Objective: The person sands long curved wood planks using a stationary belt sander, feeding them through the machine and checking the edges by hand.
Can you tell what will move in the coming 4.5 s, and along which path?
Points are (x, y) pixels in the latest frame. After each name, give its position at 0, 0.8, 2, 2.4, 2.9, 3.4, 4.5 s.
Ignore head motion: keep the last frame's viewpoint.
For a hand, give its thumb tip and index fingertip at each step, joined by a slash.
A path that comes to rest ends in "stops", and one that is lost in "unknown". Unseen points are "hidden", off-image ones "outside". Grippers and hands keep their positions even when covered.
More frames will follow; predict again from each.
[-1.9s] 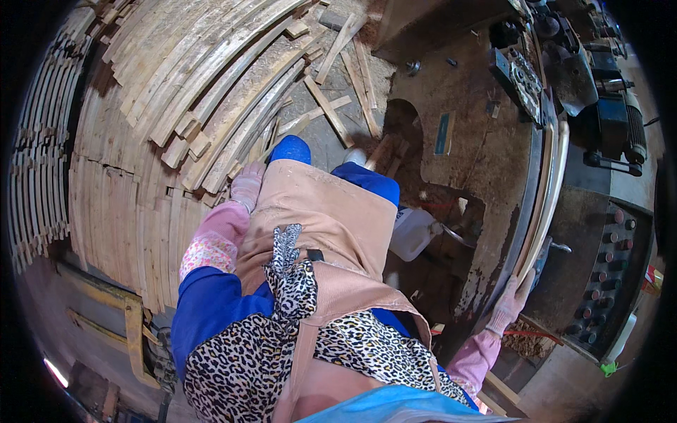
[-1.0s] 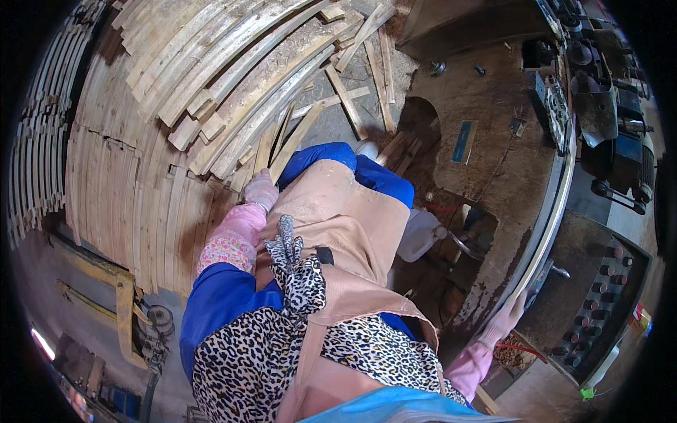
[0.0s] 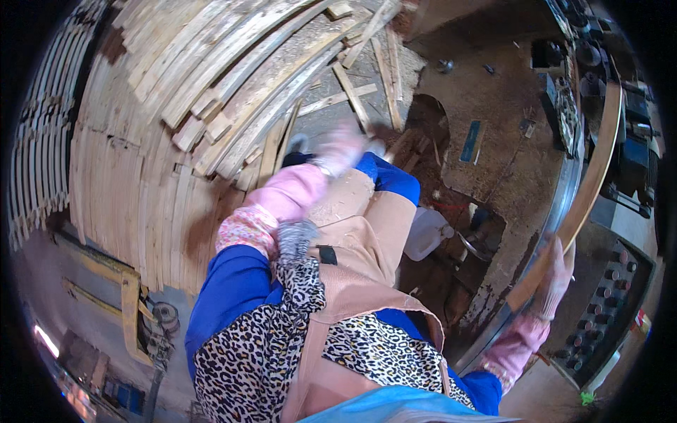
curved wood plank: (588, 190) (578, 133) hidden hidden hidden hidden hidden
curved wood plank: (272, 150) (322, 130) (576, 207) hidden hidden hidden hidden
curved wood plank: hidden hidden outside (579, 209) (574, 203) (586, 158) hidden
curved wood plank: hidden hidden hidden hidden outside (554, 241) hidden
curved wood plank: hidden hidden hidden hidden hidden outside (554, 234)
left hand: (364, 148)/(356, 132) (297, 172)/(295, 148) (444, 26)/(446, 16) (310, 14)/outside (241, 16)/outside (241, 12)/outside (232, 20)/outside
right hand: (554, 238)/(555, 230) (575, 159)/(582, 154) (539, 120)/(544, 102) (541, 252)/(554, 238) (544, 238)/(552, 230) (519, 302)/(527, 294) (513, 294)/(522, 289)

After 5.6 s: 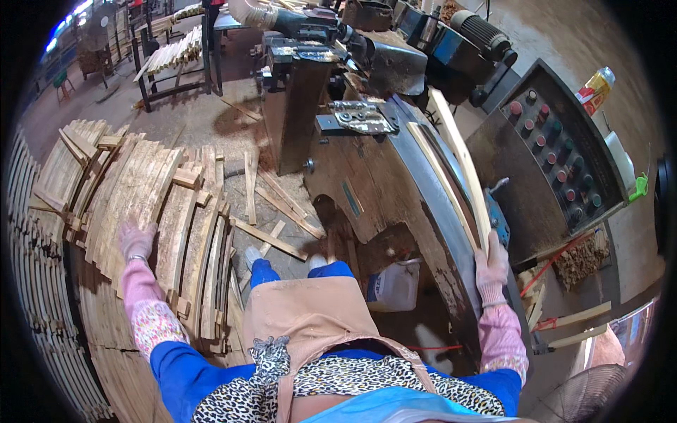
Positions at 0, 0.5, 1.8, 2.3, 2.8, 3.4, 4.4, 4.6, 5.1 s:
curved wood plank: (467, 166) (431, 129) hidden hidden hidden hidden hidden hidden hidden
long-handled brush: hidden hidden outside (393, 8) (433, 118) (430, 13) (269, 134) (238, 225) (244, 232)
curved wood plank: (161, 190) (161, 190) (161, 190) (161, 190) (161, 190) (161, 190) (192, 179) (165, 191) (140, 213)
left hand: (157, 221)/(133, 208) (157, 222)/(133, 211) (148, 248)/(128, 229) (155, 229)/(132, 217) (154, 225)/(133, 212) (154, 240)/(136, 213) (164, 224)/(158, 197) (147, 235)/(138, 209) (130, 257)/(119, 228)
right hand: (478, 252)/(492, 231) (460, 207)/(471, 192) outside (430, 10)/(434, 7) (446, 116)/(447, 117) (465, 23)/(465, 19) (278, 106)/(282, 91) (268, 157)/(269, 147) (257, 245)/(252, 240)

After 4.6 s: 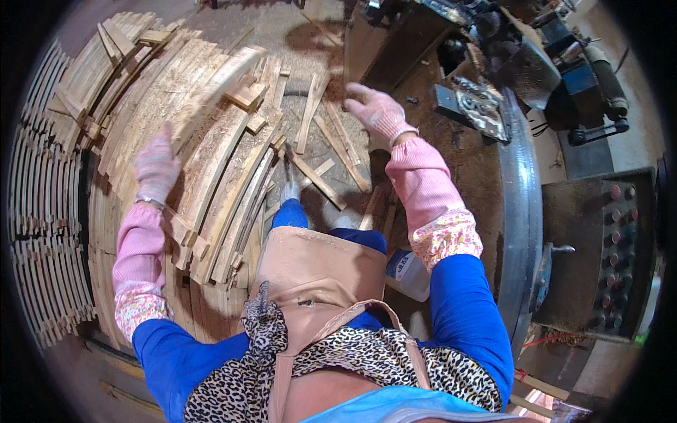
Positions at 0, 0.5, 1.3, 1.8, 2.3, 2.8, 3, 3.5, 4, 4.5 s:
long-handled brush: (288, 169) (287, 167) (287, 165) outside hidden hidden hidden hidden hidden hidden
curved wood plank: (206, 104) (190, 111) (191, 105) (206, 105) (212, 102) (217, 96) (209, 95) (218, 97) (209, 103) (195, 109)
narrow wood plank: (316, 180) (316, 180) (316, 180) (316, 180) (316, 180) (316, 180) (301, 168) (309, 168) (543, 188) (516, 138)
left hand: (172, 156)/(167, 123) (146, 179)/(138, 144) (138, 195)/(130, 156) (168, 177)/(156, 137) (164, 175)/(156, 143) (153, 179)/(147, 142) (143, 185)/(137, 148) (154, 183)/(148, 145) (169, 156)/(167, 122) (165, 161)/(156, 130)
right hand: (351, 101)/(353, 87) (295, 179)/(292, 172) (287, 169)/(288, 167) outside outside (327, 142)/(330, 139) (326, 193)/(337, 185) (316, 199)/(318, 201) (512, 282)/(526, 268) (520, 178)/(525, 177)

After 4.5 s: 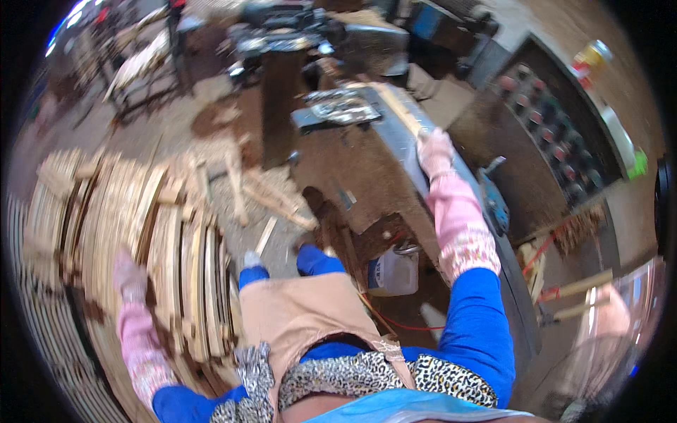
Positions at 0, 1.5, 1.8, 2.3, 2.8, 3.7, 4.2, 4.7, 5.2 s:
curved wood plank: (143, 211) (413, 130) (413, 130) (413, 130) hidden hidden hidden hidden hidden
curved wood plank: hidden (429, 107) (479, 162) (417, 91) (434, 151) (373, 86) hidden hidden hidden
curved wood plank: hidden (140, 211) (140, 211) (140, 211) (143, 211) (452, 186) (412, 116) hidden hidden
curved wood plank: hidden hidden hidden hidden hidden hidden (410, 73) (450, 180) (406, 132)
curved wood plank: hidden hidden hidden hidden hidden (128, 236) (128, 236) (136, 216) (170, 168)
left hand: (138, 264)/(122, 240) (138, 268)/(116, 242) (137, 270)/(122, 242) (136, 268)/(120, 241) (136, 267)/(125, 253) (251, 180)/(237, 169) (215, 201)/(199, 187) (127, 262)/(117, 245) (210, 174)/(203, 171)
right hand: (423, 140)/(429, 137) (454, 188)/(466, 164) (484, 247)/(501, 227) (440, 157)/(451, 141) (467, 212)/(472, 199) (482, 266)/(494, 242) (440, 149)/(449, 130) (486, 252)/(489, 238) (358, 173)/(354, 147)

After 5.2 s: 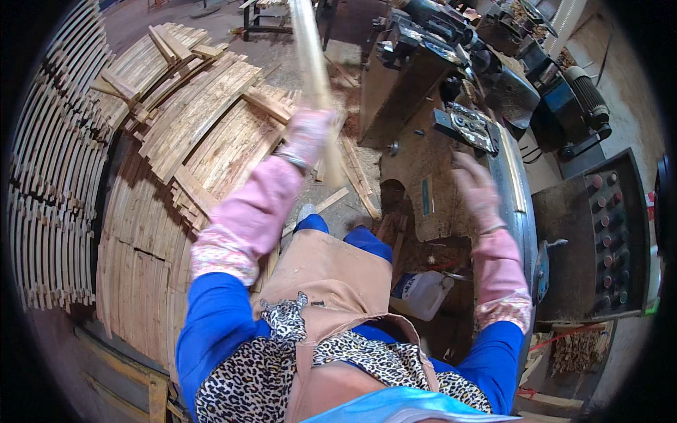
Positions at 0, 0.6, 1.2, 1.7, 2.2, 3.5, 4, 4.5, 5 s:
curved wood plank: (315, 85) (532, 212) (524, 156) (518, 181) (512, 154) hidden hidden hidden hidden
flat wood plank: (269, 106) (269, 106) (267, 100) (288, 128) (323, 219) (532, 128) (519, 243) (516, 170) (516, 170)
curved wood plank: hidden hidden hidden (223, 129) (223, 129) (235, 170) (235, 173) (300, 142) (513, 222)
left hand: (339, 112)/(331, 107) (275, 154)/(267, 136) (284, 118)/(289, 107) (317, 165)/(321, 159) (358, 267)/(368, 250) (234, 183)/(234, 153) (229, 184)/(232, 154) (301, 144)/(318, 123) (316, 145)/(326, 111)
right hand: (460, 181)/(466, 159) (516, 293)/(535, 277) (515, 235)/(528, 223) (523, 251)/(530, 241) (364, 216)/(340, 227) (518, 188)/(532, 178) (512, 313)/(522, 306) (464, 186)/(469, 165) (507, 305)/(524, 287)

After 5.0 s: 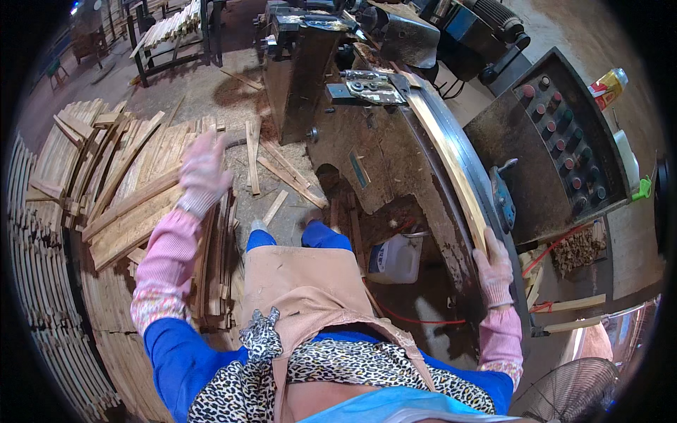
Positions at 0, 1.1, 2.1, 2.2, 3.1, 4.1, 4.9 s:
curved wood plank: (451, 167) (445, 132) hidden hidden hidden hidden hidden
curved wood plank: hidden (163, 219) (466, 150) (466, 136) (444, 131) hidden hidden
curved wood plank: hidden hidden (142, 216) (140, 216) (474, 111) (447, 132) (409, 74)
curved wood plank: hidden hidden hidden hidden (159, 209) (169, 204) (465, 176)
left hand: (227, 170)/(224, 134) (151, 233)/(141, 204) (209, 187)/(202, 156) (205, 190)/(198, 159) (142, 226)/(135, 198) (155, 221)/(155, 199) (164, 195)/(156, 168)
right hand: (478, 248)/(489, 225) (472, 196)/(480, 182) (482, 232)/(496, 210) (481, 219)/(495, 197) (479, 191)/(489, 179) (473, 193)/(478, 189) (481, 259)/(495, 234)

